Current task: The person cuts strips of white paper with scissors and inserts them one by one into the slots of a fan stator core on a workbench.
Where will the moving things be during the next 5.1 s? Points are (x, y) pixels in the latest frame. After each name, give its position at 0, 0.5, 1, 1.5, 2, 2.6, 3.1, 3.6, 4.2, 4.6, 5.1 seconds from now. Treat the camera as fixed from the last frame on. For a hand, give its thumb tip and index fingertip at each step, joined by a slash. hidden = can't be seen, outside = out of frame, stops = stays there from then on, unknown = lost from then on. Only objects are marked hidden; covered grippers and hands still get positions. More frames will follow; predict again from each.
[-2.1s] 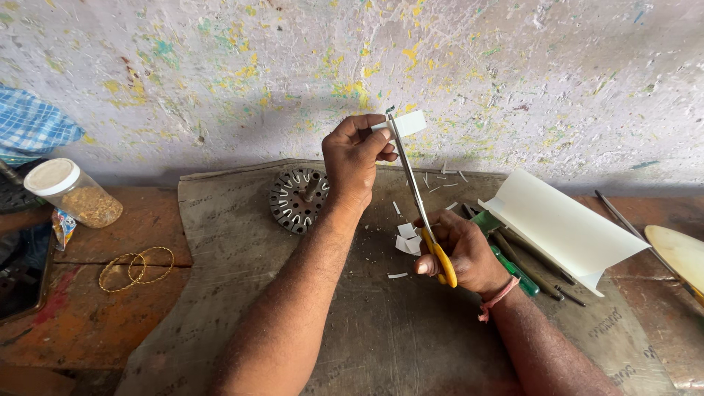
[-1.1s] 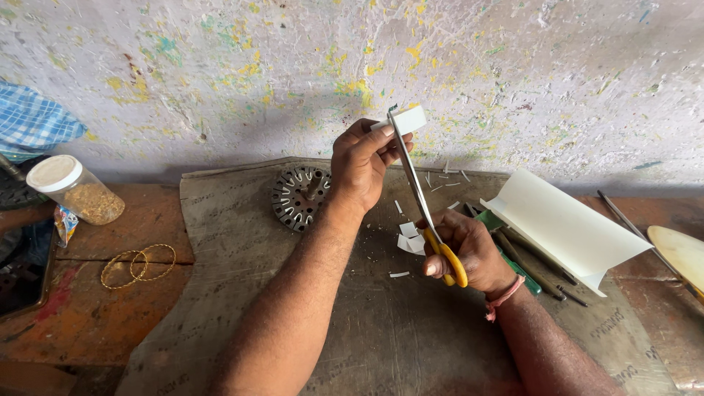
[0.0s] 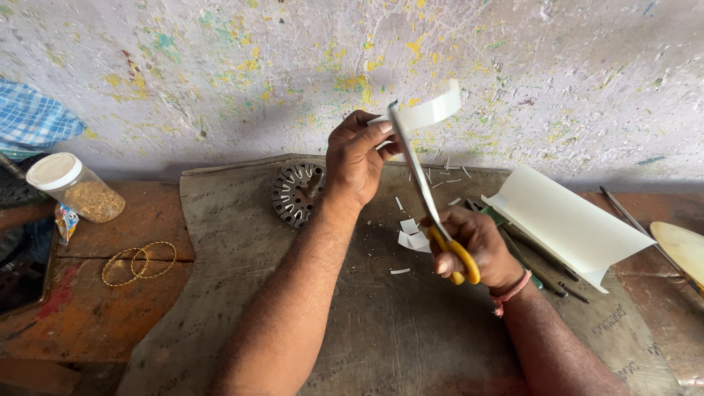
yellow-handled scissors: (435, 216) (471, 196) (427, 221) stops
long white paper strip: (429, 111) (388, 166) (357, 95) (408, 119) (410, 111) (413, 114) (412, 112) (412, 112) (413, 113) (408, 112) (417, 109)
small stack of cut white paper pieces: (380, 121) (362, 112) (344, 103) (382, 121) (378, 119) stops
left hand: (382, 125)/(378, 124) (400, 215)/(407, 205) (347, 110)/(323, 83) (385, 124)/(383, 110) (383, 123)/(382, 112) (383, 125)/(383, 113) (384, 124)/(384, 113) (383, 124)/(383, 113) (384, 125)/(383, 114) (384, 125)/(380, 113) (381, 126)/(377, 124)
right hand: (438, 267)/(422, 226) (457, 231)/(455, 195) (451, 271)/(418, 235) (425, 266)/(417, 219) (419, 269)/(416, 222) (418, 268)/(415, 222) (418, 266)/(415, 222) (417, 267)/(416, 222) (418, 268)/(415, 223) (420, 267)/(417, 223) (424, 269)/(415, 224)

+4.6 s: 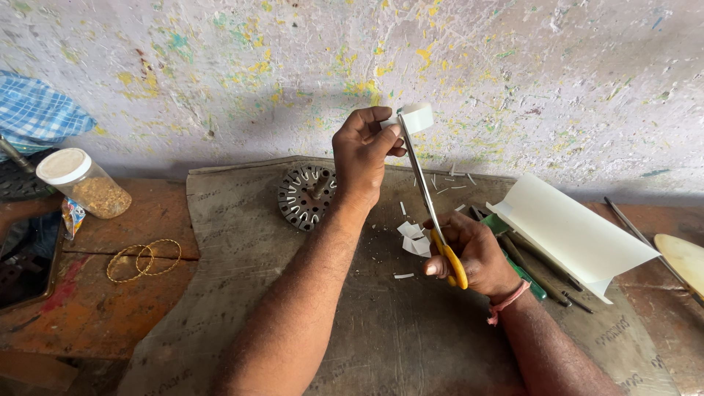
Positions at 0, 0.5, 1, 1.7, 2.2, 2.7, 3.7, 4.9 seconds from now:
yellow-handled scissors: (436, 221) (433, 223) (433, 223) (434, 223) (478, 202) (460, 210) (434, 221) (432, 221)
long white paper strip: (418, 118) (427, 114) (427, 116) (428, 117) (419, 125) (411, 132) (415, 118) (417, 121)
left hand: (393, 130)/(390, 117) (391, 131)/(387, 129) (391, 131)/(389, 129) (390, 132)/(386, 129) (424, 193)/(419, 192) (416, 152)/(413, 150) (391, 128)/(389, 117) (393, 130)/(392, 122)
right hand: (426, 271)/(423, 228) (429, 274)/(421, 228) (428, 274)/(422, 229) (431, 273)/(423, 233) (460, 236)/(462, 201) (459, 249)/(444, 213) (428, 272)/(421, 224) (425, 270)/(421, 224)

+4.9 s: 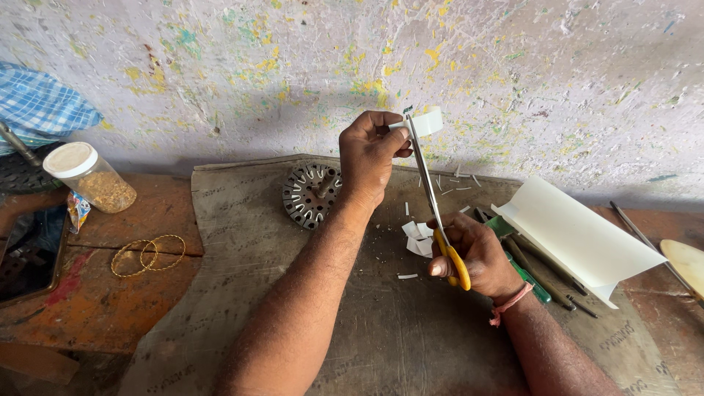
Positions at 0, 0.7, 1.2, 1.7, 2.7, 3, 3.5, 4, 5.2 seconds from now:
yellow-handled scissors: (439, 222) (439, 222) (439, 223) (439, 223) (440, 224) (439, 224) (450, 223) (482, 202) (439, 223)
long white paper strip: (427, 122) (426, 123) (428, 123) (428, 123) (434, 120) (436, 120) (441, 123) hidden (423, 119)
left hand: (402, 131)/(401, 122) (402, 131)/(401, 122) (403, 131)/(401, 123) (402, 131)/(401, 122) (403, 133)/(398, 130) (403, 132)/(397, 130) (410, 138)/(407, 133) (409, 206)/(419, 204) (401, 127)/(399, 115)
right hand: (431, 272)/(427, 226) (429, 270)/(426, 226) (432, 272)/(428, 227) (429, 272)/(427, 229) (435, 275)/(427, 230) (434, 272)/(426, 231) (442, 269)/(434, 230) (461, 233)/(469, 201) (433, 276)/(427, 229)

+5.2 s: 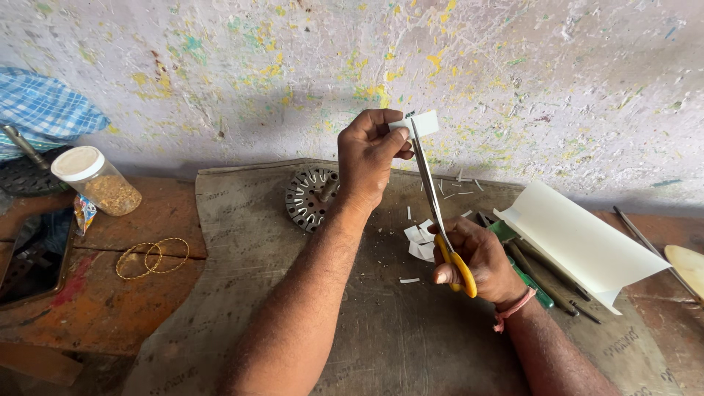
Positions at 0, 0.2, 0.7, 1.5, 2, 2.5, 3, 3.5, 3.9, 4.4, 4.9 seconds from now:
yellow-handled scissors: (441, 227) (441, 226) (441, 227) (441, 226) (441, 227) (443, 226) (442, 230) (442, 230) (443, 229) (499, 237) (511, 236)
long white paper strip: (425, 123) (426, 124) (426, 124) (428, 126) (429, 125) (425, 121) (437, 123) (437, 123) (440, 122) (448, 233) (448, 233)
small stack of cut white paper pieces: (398, 126) (400, 128) (398, 128) (399, 128) (398, 129) (399, 127) (392, 133) (391, 131) (392, 129) (414, 193) (436, 257)
left hand: (403, 131)/(401, 119) (405, 133)/(404, 122) (404, 133)/(403, 123) (404, 133)/(403, 122) (404, 134)/(402, 122) (405, 133)/(399, 124) (399, 132)/(393, 135) (398, 134)/(392, 134) (399, 134)/(391, 136) (444, 199)/(441, 194) (442, 259)/(426, 256)
right hand: (435, 280)/(429, 233) (435, 278)/(429, 232) (434, 278)/(429, 231) (433, 277)/(428, 232) (433, 279)/(429, 232) (437, 279)/(430, 233) (441, 281)/(429, 237) (439, 279)/(430, 239) (440, 278)/(431, 240) (482, 279)/(504, 241) (506, 252)/(518, 244)

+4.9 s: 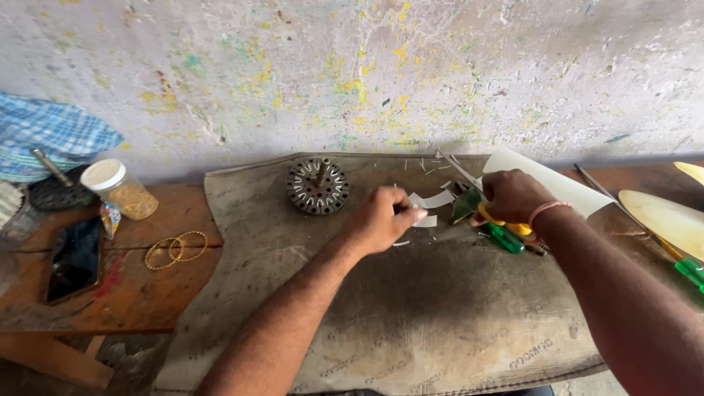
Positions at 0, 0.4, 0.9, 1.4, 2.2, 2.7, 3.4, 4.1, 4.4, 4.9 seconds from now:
yellow-handled scissors: (484, 195) (478, 197) (473, 201) (479, 202) (479, 202) (479, 202) (479, 202) (470, 200) (471, 201) (544, 253)
small stack of cut white paper pieces: (418, 213) (418, 251) (420, 259) (423, 263) stops
left hand: (423, 214)/(410, 214) (420, 247)/(415, 243) (416, 251)/(419, 249) (415, 252)/(413, 244) (418, 260)/(417, 238) (415, 258)/(416, 245) (412, 265)/(419, 236) (407, 268)/(412, 259) (410, 266)/(412, 257) (417, 266)/(417, 250)
right hand: (481, 209)/(490, 201) (473, 224)/(484, 207) (472, 219)/(468, 209) (419, 248)/(416, 242) (427, 264)/(422, 255) (432, 264)/(424, 257) (432, 268)/(424, 264) (447, 177)/(454, 169) (444, 174)/(449, 171) (453, 220)/(448, 221)

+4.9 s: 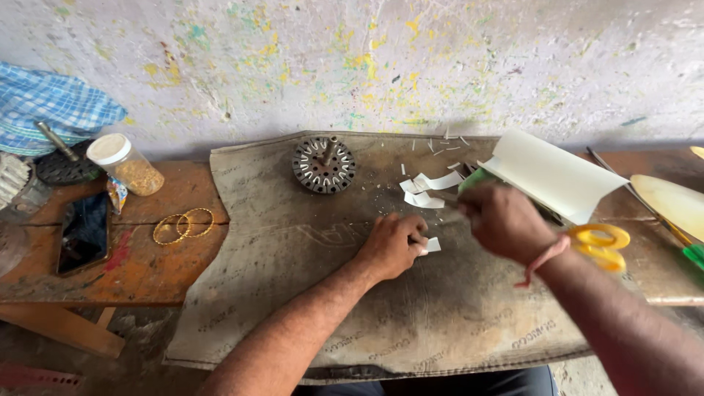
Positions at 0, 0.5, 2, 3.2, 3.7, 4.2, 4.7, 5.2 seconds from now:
yellow-handled scissors: (556, 236) (541, 270) (528, 269) (522, 281) (525, 280) (535, 274) (539, 273) (539, 267)
left hand: (423, 249)/(424, 233) (431, 258)/(428, 211) (433, 253)/(424, 228) (406, 254)/(425, 227) (408, 250)/(426, 230) (425, 239)/(426, 226) (431, 233)/(424, 231) (433, 246)/(427, 242)
right hand: (462, 203)/(458, 203) (459, 237)/(455, 234) (458, 247)/(454, 230) (451, 263)/(438, 246) (453, 266)/(437, 251) (464, 269)/(459, 261) (467, 270)/(464, 258) (475, 246)/(475, 232)

